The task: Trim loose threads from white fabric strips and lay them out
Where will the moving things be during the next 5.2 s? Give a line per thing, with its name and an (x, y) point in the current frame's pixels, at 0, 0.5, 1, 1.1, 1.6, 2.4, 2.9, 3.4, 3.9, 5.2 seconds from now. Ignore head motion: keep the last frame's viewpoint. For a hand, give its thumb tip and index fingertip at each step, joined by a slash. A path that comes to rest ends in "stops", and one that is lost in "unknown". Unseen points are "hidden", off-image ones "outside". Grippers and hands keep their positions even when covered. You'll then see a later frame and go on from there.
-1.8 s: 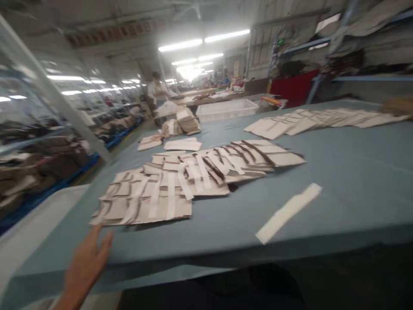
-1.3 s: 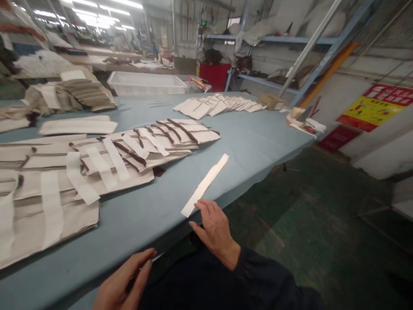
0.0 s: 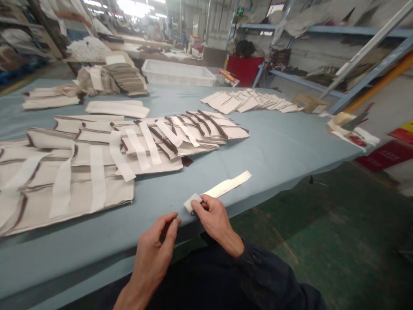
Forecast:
white fabric strip: (219, 189) (217, 189) (218, 189) (218, 189) (215, 191) (208, 191) (212, 190) (218, 178) (282, 148) outside
left hand: (177, 222)/(179, 217) (186, 205)/(182, 197) (183, 206)/(180, 195) (188, 208)/(182, 197) (178, 209)/(179, 201) (164, 206)/(164, 196) (193, 211)/(190, 201) (193, 213)/(190, 199) (195, 213)/(192, 199) (172, 286)/(169, 303)
right hand: (193, 201)/(193, 210) (192, 201)/(190, 211) (194, 198)/(193, 207) (193, 200)/(192, 208) (190, 203)/(189, 210) (208, 188)/(206, 193) (220, 183)/(217, 186) (266, 153)/(263, 155) (306, 139)/(305, 141) (172, 301)/outside

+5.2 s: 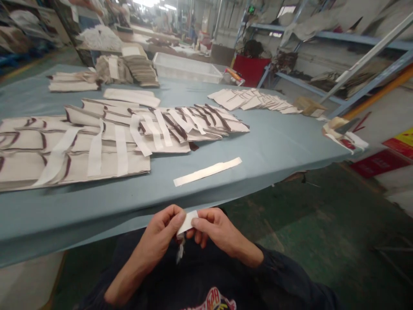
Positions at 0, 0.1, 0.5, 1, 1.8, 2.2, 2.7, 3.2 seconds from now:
white fabric strip: (187, 224) (186, 224) (185, 223) (192, 222) (193, 233) (193, 229) (191, 221) (184, 216)
left hand: (189, 211)/(184, 227) (185, 211)/(182, 227) (184, 210)/(182, 225) (194, 211)/(191, 223) (193, 218)/(198, 215) (189, 217)/(192, 217) (188, 216)/(187, 221) (127, 209)/(133, 205)
right hand: (188, 221)/(188, 235) (187, 223)/(186, 236) (187, 223)/(183, 236) (192, 224)/(193, 233) (194, 225)/(194, 242) (197, 222)/(194, 234) (197, 225)/(196, 235) (235, 212)/(222, 208)

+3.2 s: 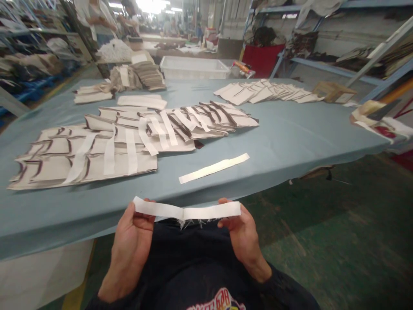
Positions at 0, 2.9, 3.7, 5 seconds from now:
white fabric strip: (186, 212) (45, 154) stops
white fabric strip: hidden (192, 213) (198, 222) (196, 205)
right hand: (236, 208)/(224, 204) (191, 196)/(190, 209) (203, 221)/(195, 223) (244, 183)/(242, 188)

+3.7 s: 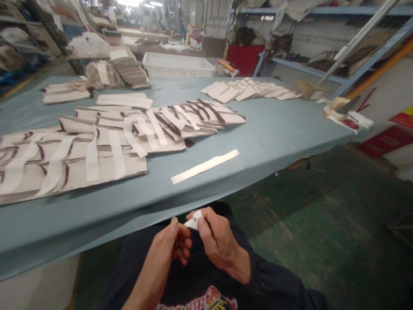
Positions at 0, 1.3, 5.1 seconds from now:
white fabric strip: (194, 221) (191, 204) hidden
left hand: (178, 219)/(189, 240) (89, 201)/(93, 229) unknown
right hand: (199, 219)/(191, 223) (236, 178)/(235, 183) (216, 199)/(218, 206)

